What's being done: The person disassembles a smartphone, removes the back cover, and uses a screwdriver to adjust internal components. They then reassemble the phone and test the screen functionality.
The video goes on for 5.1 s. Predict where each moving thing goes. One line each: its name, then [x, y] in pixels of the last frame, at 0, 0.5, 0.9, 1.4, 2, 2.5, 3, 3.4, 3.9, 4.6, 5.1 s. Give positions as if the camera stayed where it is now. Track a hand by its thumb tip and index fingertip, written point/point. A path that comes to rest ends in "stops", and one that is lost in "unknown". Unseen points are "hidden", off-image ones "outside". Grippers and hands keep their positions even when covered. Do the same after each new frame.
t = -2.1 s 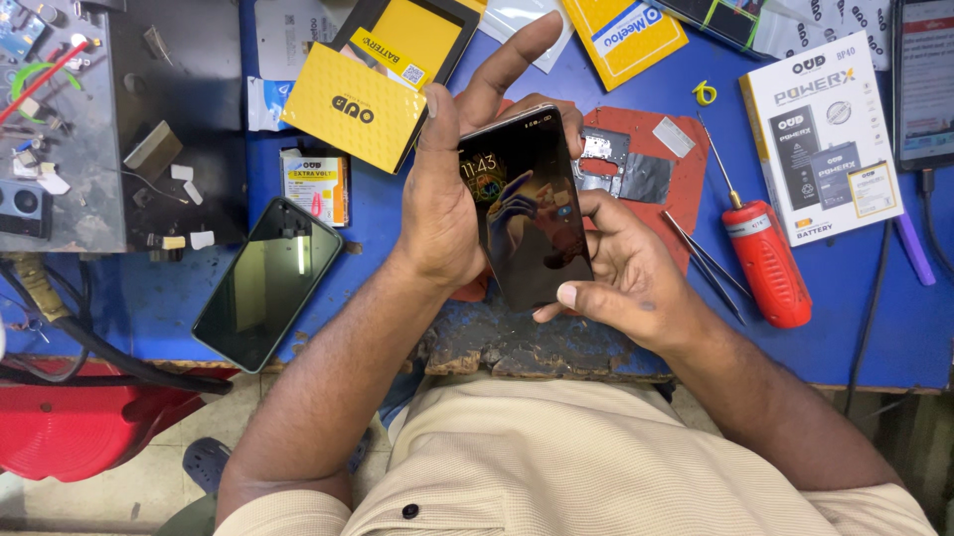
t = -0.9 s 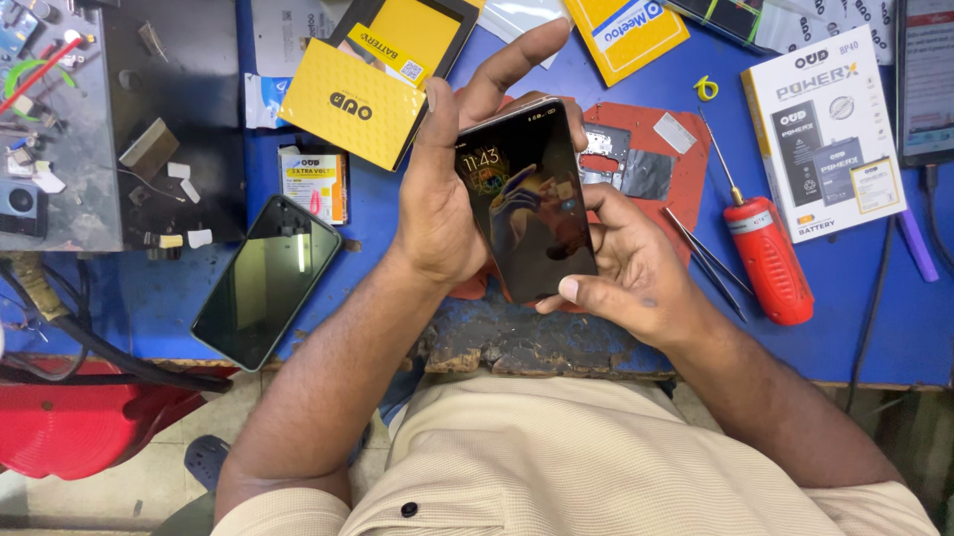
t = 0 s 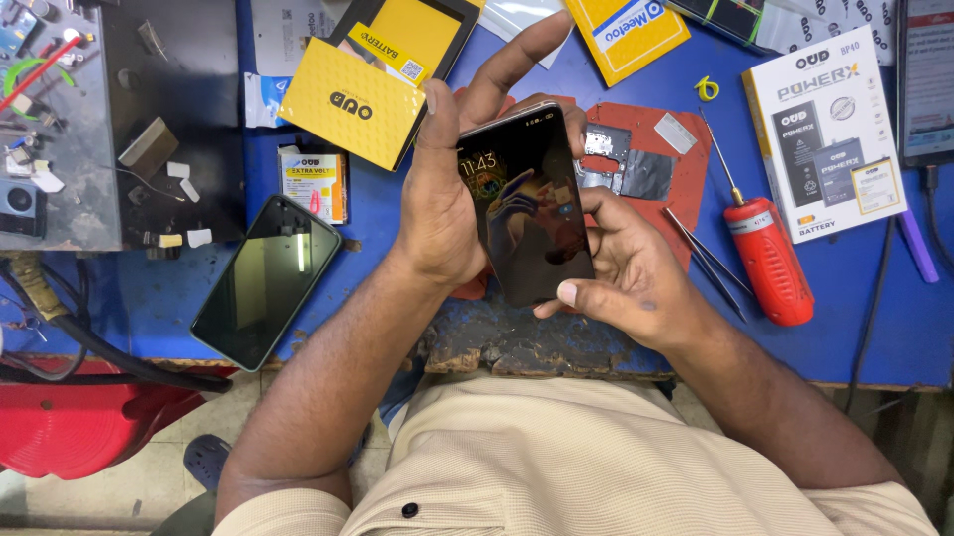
smartphone with open back: [528, 205] [528, 204] [535, 192] [543, 210] [540, 212] [540, 215] [540, 214] [541, 206] [541, 206] [545, 209] [546, 212]
left hand: [421, 85]/[549, 43] [428, 99]/[547, 54] [544, 141]/[541, 119] [557, 154]/[553, 130] [556, 155]/[554, 135] [558, 154]/[554, 138] [557, 156]/[555, 139] [550, 149]/[548, 131] [549, 148]/[547, 130] [558, 154]/[555, 133] [560, 158]/[557, 138]
right hand: [563, 286]/[545, 207] [563, 282]/[547, 207] [588, 207]/[600, 171] [596, 181]/[606, 175] [595, 183]/[606, 171] [595, 187]/[605, 170] [597, 187]/[606, 171] [600, 194]/[615, 186] [596, 197]/[608, 189] [601, 194]/[615, 177] [598, 193]/[612, 178]

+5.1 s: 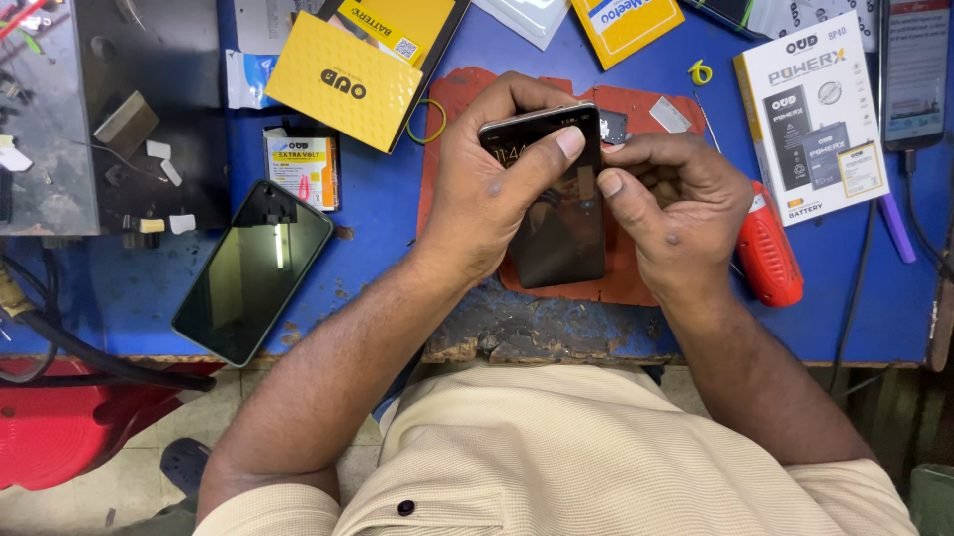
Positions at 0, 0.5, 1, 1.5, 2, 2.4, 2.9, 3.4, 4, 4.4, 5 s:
smartphone with open back: [552, 197] [550, 198] [545, 176] [575, 237] [562, 254] [556, 264] stops
black motherboard cover with foil flap: [614, 131] [614, 131] [614, 131] [614, 131] [614, 131] [606, 149] [615, 153] [616, 146] [608, 170] [599, 159] [622, 167]
left hand: [571, 138]/[567, 117] [570, 139]/[568, 118] [555, 123]/[552, 103] [363, 163]/[379, 114] [393, 272]/[394, 252] [412, 260]/[415, 241] [412, 257]/[415, 238] [413, 255]/[416, 237] [549, 210]/[532, 139] [554, 163]/[560, 121] [600, 106]/[575, 117]
right hand: [606, 176]/[620, 161] [607, 178]/[620, 160] [582, 220]/[595, 175] [612, 257]/[611, 243] [599, 309]/[578, 278] [609, 206]/[609, 137] [602, 203]/[614, 121] [607, 199]/[623, 110] [589, 219]/[606, 108] [590, 216]/[601, 144] [622, 220]/[623, 164]

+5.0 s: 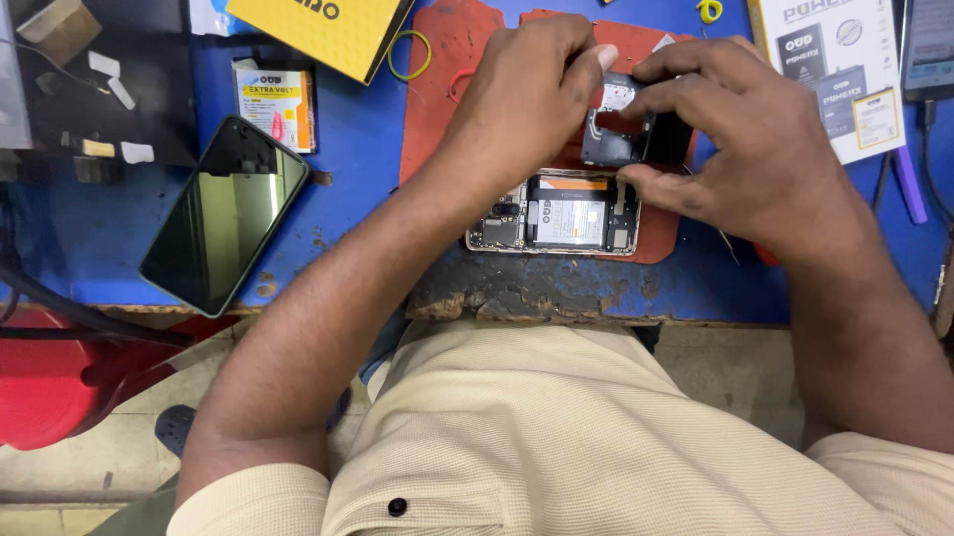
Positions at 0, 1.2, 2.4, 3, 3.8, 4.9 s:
black motherboard cover with foil flap: [635, 124] [656, 101] [524, 224] stops
left hand: [615, 50]/[587, 65] [585, 113]/[591, 48] [419, 239]/[422, 211] [477, 261]/[474, 182] [471, 257]/[465, 176] [477, 255]/[482, 171]
right hand: [635, 175]/[639, 109] [645, 146]/[648, 90] [524, 274]/[510, 238] [529, 267]/[515, 233] [528, 269]/[508, 233] [542, 267]/[502, 233]

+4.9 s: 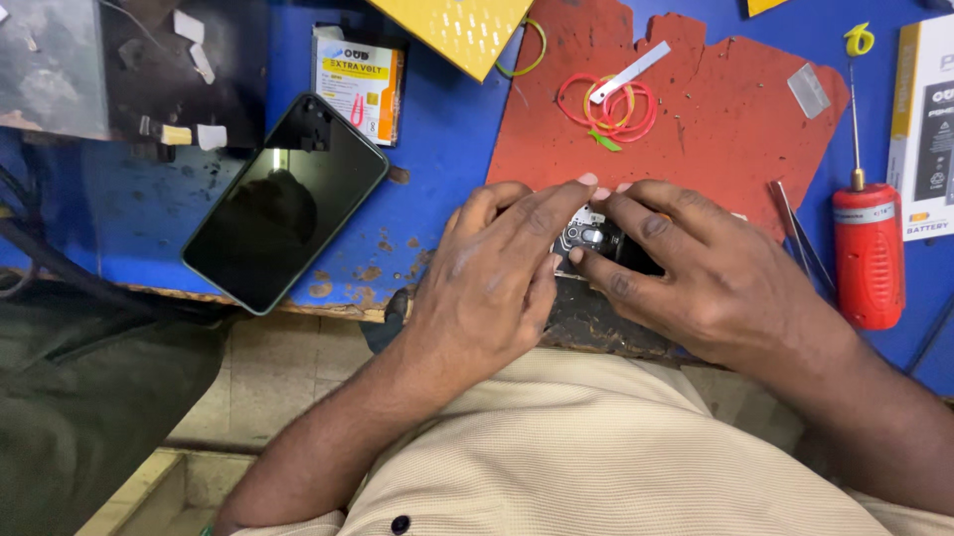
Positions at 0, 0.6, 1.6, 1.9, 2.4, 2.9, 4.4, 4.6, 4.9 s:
black motherboard cover with foil flap: [604, 241] [614, 242] [606, 244] [632, 238] [613, 234] [637, 228] stops
slim orange precision screwdriver: hidden hidden hidden hidden hidden hidden hidden outside [708, 291]
left hand: [550, 268]/[584, 182] [566, 278]/[598, 180] [581, 278]/[611, 181] [586, 278]/[617, 177] [580, 275]/[618, 170] [590, 274]/[628, 174] [594, 275]/[628, 167] [592, 274]/[624, 157] [588, 274]/[619, 153]
right hand: [615, 289]/[583, 249] [668, 282]/[622, 257] [644, 286]/[609, 252] [640, 304]/[622, 267] [626, 320]/[607, 273] [664, 267]/[665, 237] unknown

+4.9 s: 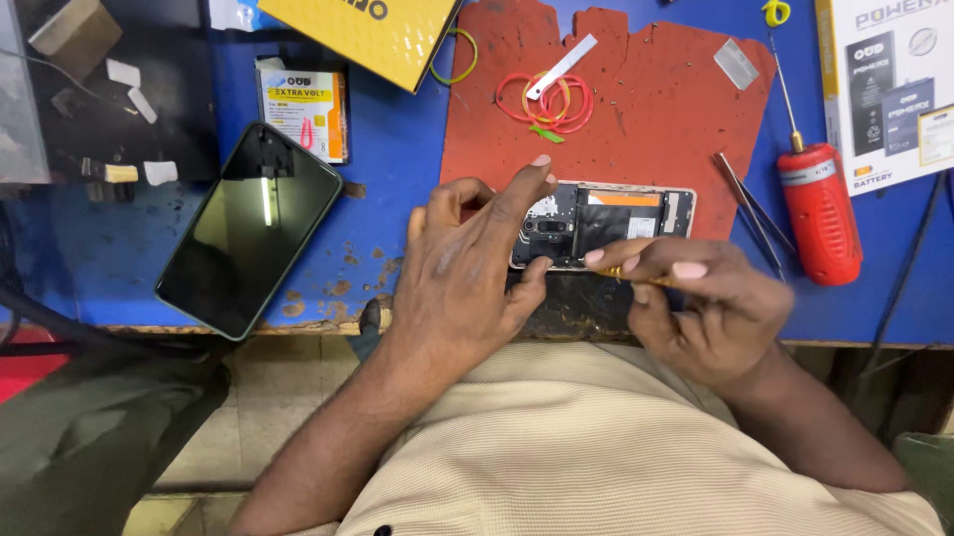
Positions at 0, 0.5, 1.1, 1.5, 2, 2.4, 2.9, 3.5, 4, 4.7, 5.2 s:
slim orange precision screwdriver: [644, 278] [627, 276] [610, 276] [616, 267] [620, 269] [615, 266] [619, 270] [632, 245] [605, 245] [607, 246] [626, 219]
left hand: [539, 273]/[541, 157] [543, 274]/[543, 158] [541, 272]/[543, 156] [542, 269]/[542, 155] [542, 266]/[543, 159] [538, 269]/[538, 153] [539, 271]/[537, 151] [540, 272]/[538, 153] [537, 273]/[522, 145] [536, 274]/[520, 148] [532, 269]/[513, 154]
right hand: [643, 285]/[681, 257] [624, 289]/[641, 267] [610, 311]/[622, 295] [584, 285]/[618, 266] [602, 300]/[621, 283] [598, 302]/[619, 273] [598, 285]/[610, 250] [592, 251]/[620, 246] [577, 258]/[599, 245] [571, 262]/[584, 237] [591, 226]/[637, 198]

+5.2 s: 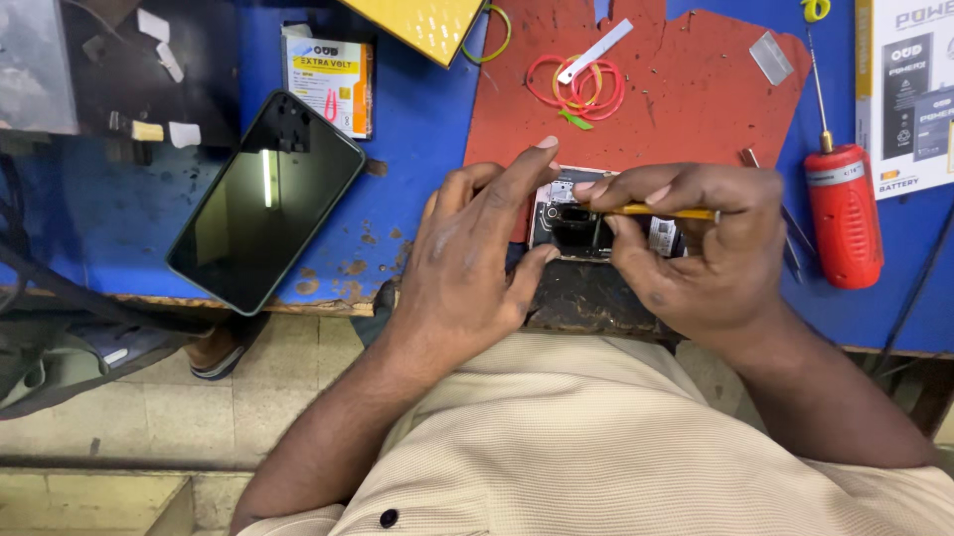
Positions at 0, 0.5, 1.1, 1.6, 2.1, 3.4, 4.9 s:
slim orange precision screwdriver: [653, 211] [641, 213] [607, 205] [598, 199] hidden [818, 61] [599, 228]
left hand: [550, 260]/[544, 139] [549, 260]/[543, 139] [538, 256]/[540, 204] [552, 261]/[538, 207] [555, 260]/[542, 214] [532, 280]/[552, 247] [497, 295]/[500, 254]
right hand: [614, 218]/[668, 190] [601, 213]/[660, 191] [572, 217]/[587, 190] [572, 219]/[582, 186] [571, 240]/[569, 210] [766, 94]/[830, 46] [589, 239]/[543, 218]

